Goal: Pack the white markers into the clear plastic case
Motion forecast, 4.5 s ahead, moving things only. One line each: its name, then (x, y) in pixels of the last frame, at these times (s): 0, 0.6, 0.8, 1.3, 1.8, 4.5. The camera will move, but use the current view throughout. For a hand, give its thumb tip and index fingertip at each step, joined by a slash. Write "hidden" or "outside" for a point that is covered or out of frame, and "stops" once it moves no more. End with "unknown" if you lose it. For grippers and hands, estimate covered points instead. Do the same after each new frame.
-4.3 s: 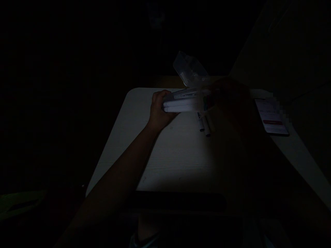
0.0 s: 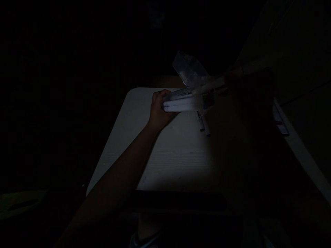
white marker: hidden (221, 85) (215, 88) (205, 91) (199, 91) (189, 91)

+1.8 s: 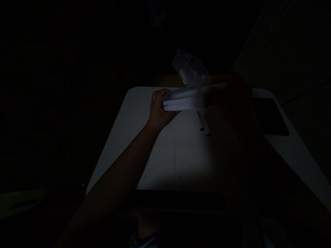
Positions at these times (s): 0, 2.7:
white marker: (200, 90) (189, 90)
right hand: (211, 91)/(210, 82) (212, 106)/(216, 106)

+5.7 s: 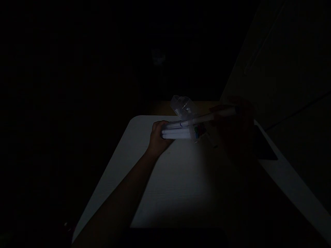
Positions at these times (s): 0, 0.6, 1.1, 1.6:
white marker: (206, 118) (197, 122) (187, 124) (183, 125)
right hand: (215, 116)/(223, 99) (207, 119)/(211, 113) (203, 124)/(202, 113) (202, 125)/(198, 119)

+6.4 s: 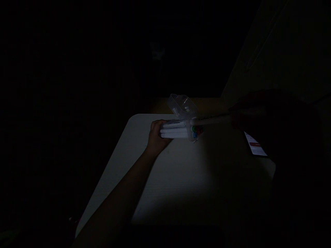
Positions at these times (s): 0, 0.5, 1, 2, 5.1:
white marker: hidden (200, 119) (184, 124) (174, 124) hidden

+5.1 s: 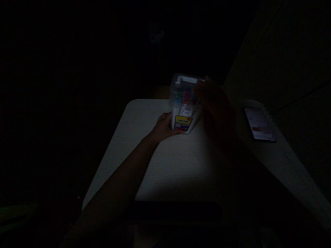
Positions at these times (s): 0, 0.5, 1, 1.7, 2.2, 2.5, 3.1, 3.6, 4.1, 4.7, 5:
right hand: (205, 106)/(190, 91) (204, 106)/(189, 93) (203, 106)/(189, 92) (197, 108)/(187, 92) (193, 109)/(182, 94) (189, 113)/(185, 94) (188, 113)/(185, 94) (190, 111)/(185, 93) (188, 111)/(186, 92) (189, 113)/(186, 92) (192, 103)/(185, 93)

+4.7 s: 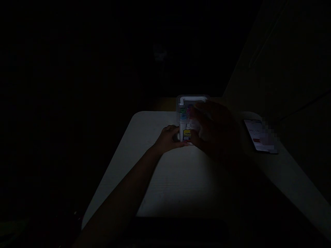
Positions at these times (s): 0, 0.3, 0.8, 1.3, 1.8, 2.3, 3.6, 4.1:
right hand: (192, 128)/(189, 110) (195, 119)/(188, 110) (197, 117)/(189, 111) (197, 118)/(189, 109) (212, 122)/(212, 110) (212, 128)/(211, 123) (210, 127)/(211, 123) (208, 127)/(211, 122)

